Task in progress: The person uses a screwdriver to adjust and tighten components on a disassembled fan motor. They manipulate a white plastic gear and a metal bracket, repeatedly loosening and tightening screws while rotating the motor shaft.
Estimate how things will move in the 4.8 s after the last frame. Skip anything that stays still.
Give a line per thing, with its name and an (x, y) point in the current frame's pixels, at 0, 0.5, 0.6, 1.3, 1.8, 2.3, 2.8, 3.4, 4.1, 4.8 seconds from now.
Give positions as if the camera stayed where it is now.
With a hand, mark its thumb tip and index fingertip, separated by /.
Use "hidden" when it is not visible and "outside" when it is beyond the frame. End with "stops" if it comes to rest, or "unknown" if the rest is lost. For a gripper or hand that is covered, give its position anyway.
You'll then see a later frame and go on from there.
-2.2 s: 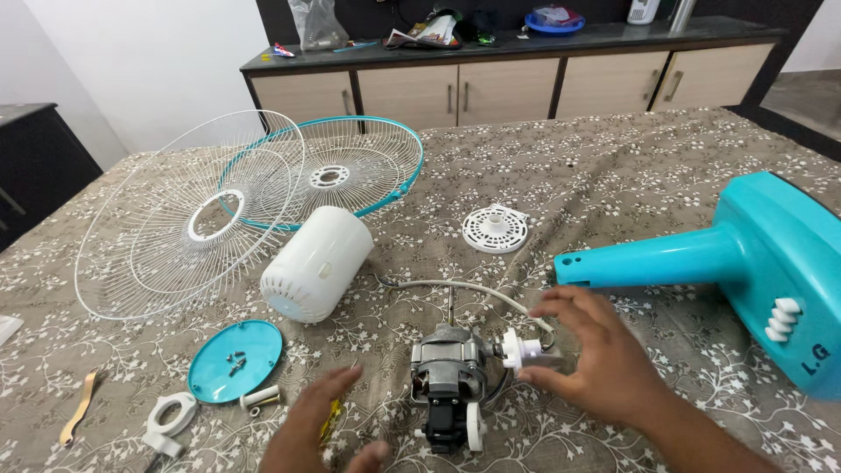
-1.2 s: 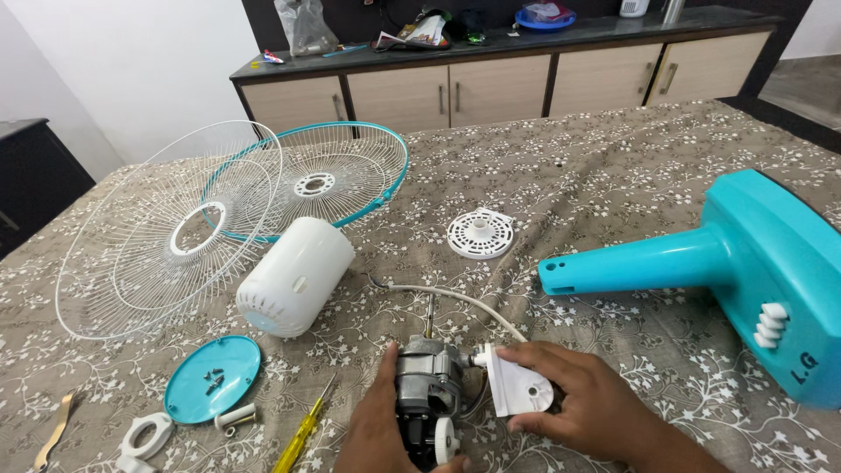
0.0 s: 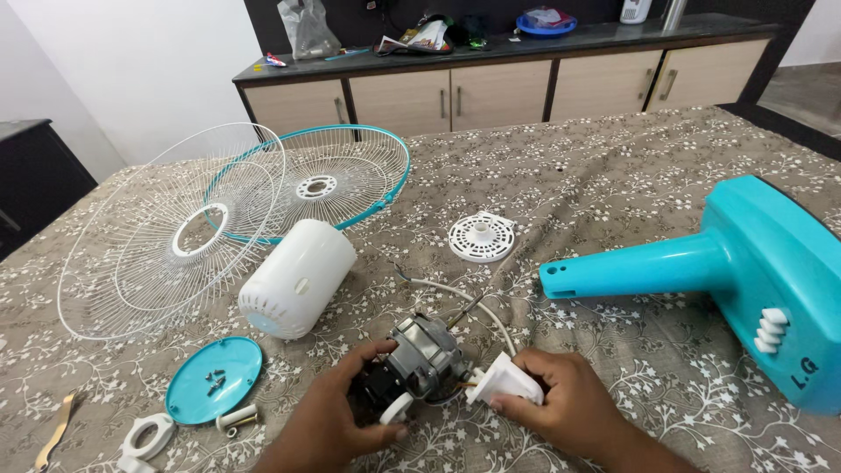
left hand: (406, 439)/(397, 345) (421, 418)/(377, 367) (385, 403)/(359, 357) (391, 434)/(385, 422) (393, 421)/(383, 425) (409, 434)/(390, 414) (400, 443)/(398, 422) (395, 443)/(391, 425) (229, 428)/(228, 415) (48, 467)/(37, 454)
right hand: (496, 405)/(507, 389) (494, 401)/(508, 362) (492, 409)/(508, 376) (486, 405)/(498, 363) (487, 405)/(501, 367) (488, 406)/(503, 366) (492, 409)/(503, 366) (495, 408)/(504, 366) (489, 409)/(506, 371) (489, 409)/(505, 375)

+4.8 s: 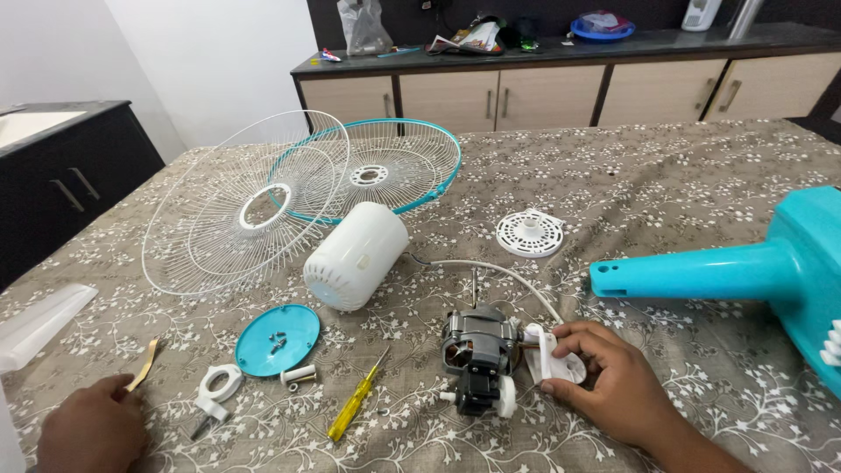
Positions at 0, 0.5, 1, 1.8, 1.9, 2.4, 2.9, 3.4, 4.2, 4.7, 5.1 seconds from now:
brass-coloured metal link strip: (145, 364) (167, 374) (167, 381) (567, 404) (569, 399) (545, 365) (530, 355) (532, 351) (525, 352) stops
left hand: (135, 399)/(125, 387) (137, 401)/(133, 401) (150, 408)/(133, 422) (530, 430)/(514, 433) (536, 432)/(522, 431) (500, 384)/(460, 368) (504, 394)/(448, 316) (505, 414)/(471, 317) (513, 417)/(470, 318) (511, 416)/(470, 318) (504, 420)/(469, 318)
right hand: (540, 386)/(556, 357) (541, 389)/(560, 357) (547, 396)/(560, 361) (573, 389)/(548, 386) (567, 381)/(548, 377) (531, 365)/(531, 403) (520, 374)/(530, 410) (522, 372)/(522, 398) stops

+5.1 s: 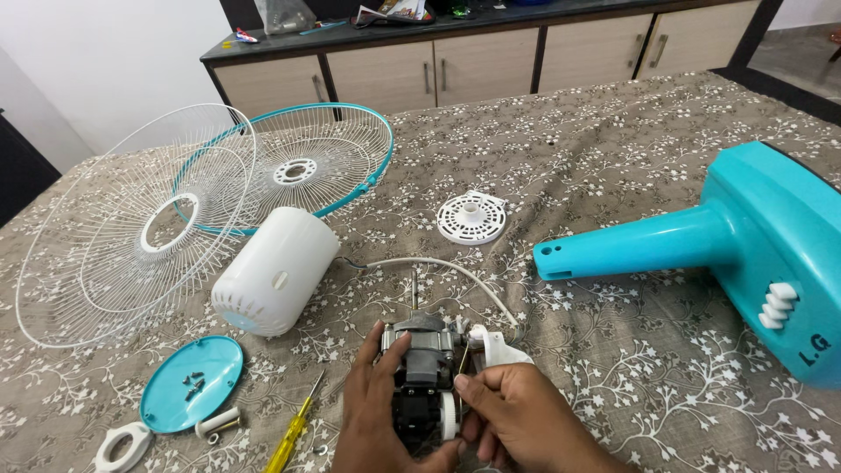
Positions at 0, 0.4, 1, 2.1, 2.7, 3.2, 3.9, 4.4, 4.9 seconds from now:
brass-coloured metal link strip: (463, 367) (464, 375) (472, 419) outside outside (494, 452) outside stops
left hand: (450, 443)/(402, 334) (453, 446)/(403, 332) (283, 432)/(274, 417) (351, 461)/(343, 455) outside (319, 446)/(318, 418) (331, 459)/(342, 441) (397, 464)/(391, 458) (477, 454)/(478, 457)
right hand: (460, 383)/(467, 420) (459, 385)/(466, 417) (476, 376)/(474, 387) (474, 443)/(472, 455) outside (508, 395)/(499, 391) (510, 421)/(509, 418) (518, 408)/(507, 398) (493, 462)/(498, 455)

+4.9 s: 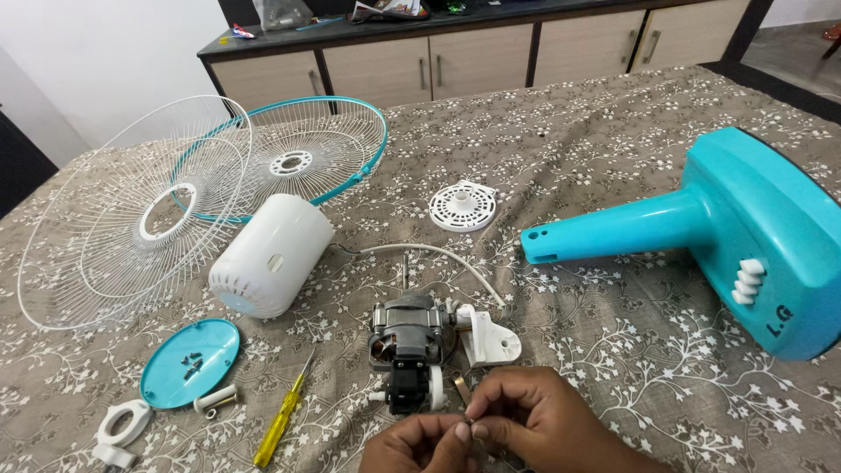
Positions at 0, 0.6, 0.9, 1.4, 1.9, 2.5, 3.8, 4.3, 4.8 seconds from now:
brass-coloured metal link strip: (464, 392) (464, 392) (464, 392) (464, 392) (464, 392) (459, 448) (485, 444) (463, 398) (485, 391)
small metal screw: (469, 422) (463, 416) (461, 421) (470, 423) (475, 412) (496, 370) (495, 392) (484, 434) (474, 428)
left hand: (463, 423)/(465, 428) (456, 423)/(464, 432) (457, 424)/(464, 432) (465, 425)/(470, 421) (467, 429)/(469, 407) (471, 464)/(460, 450) (450, 456)/(435, 448) (446, 410)/(440, 398) (461, 411)/(448, 388)
right hand: (477, 427)/(482, 421) (474, 430)/(484, 425) (475, 436)/(475, 428) (480, 433)/(466, 408) (486, 410)/(474, 394) (510, 364)/(501, 359) (506, 393)/(505, 385) (497, 442)/(494, 435) (481, 432)/(484, 427)

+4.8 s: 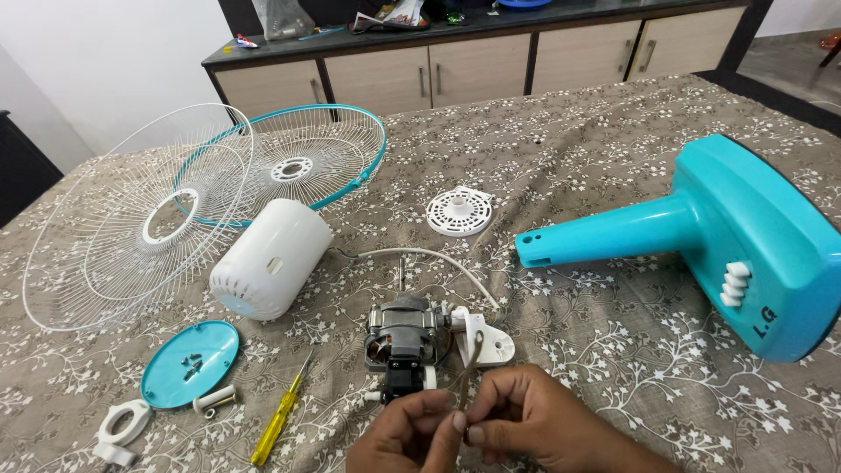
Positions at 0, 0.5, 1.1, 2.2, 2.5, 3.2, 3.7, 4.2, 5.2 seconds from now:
brass-coloured metal link strip: (467, 381) (460, 384) (472, 386) (442, 397) (445, 414) (435, 357) (430, 353) (420, 358) (417, 367)
small metal screw: (467, 427) (472, 432) (479, 439) hidden hidden hidden hidden (434, 402) hidden
left hand: (454, 411)/(442, 389) (448, 401)/(408, 377) (471, 445)/(471, 430) (458, 427)/(451, 418) (455, 441)/(450, 433) (402, 395)/(390, 365) (397, 394)/(390, 368) (387, 390)/(388, 368) (425, 417)/(383, 369)
right hand: (473, 431)/(476, 426) (464, 438)/(449, 416) (492, 434)/(465, 406) (471, 409)/(464, 415) (471, 419)/(464, 417) (453, 389)/(455, 388) (453, 386)/(455, 385) (443, 393)/(443, 386) (443, 399)/(438, 394)

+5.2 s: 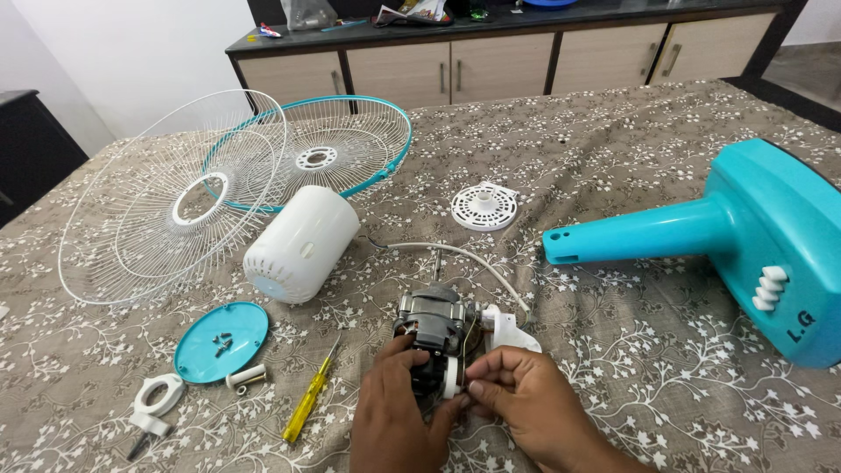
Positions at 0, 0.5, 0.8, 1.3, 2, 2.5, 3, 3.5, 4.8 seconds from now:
brass-coloured metal link strip: (467, 348) (468, 345) (467, 345) (465, 344) (468, 341) (471, 341) (472, 343) (473, 345) (454, 333)
yellow screwdriver: (309, 397) (309, 397) (309, 397) (309, 397) (318, 387) (468, 443) (496, 445) (496, 445) (485, 444)
left hand: (457, 403)/(418, 354) (456, 397)/(413, 350) (455, 397)/(412, 357) (454, 401)/(412, 349) (319, 403)/(306, 392) (445, 462)/(445, 445) (453, 413)/(420, 352) (466, 413)/(451, 331) (457, 389)/(439, 341)
right hand: (474, 387)/(469, 382) (474, 380)/(473, 373) (472, 380)/(472, 373) (466, 379)/(466, 374) (469, 377)/(470, 373) (469, 377)/(468, 365) (471, 380)/(472, 368) (471, 390)/(476, 379) (480, 433)/(479, 403)

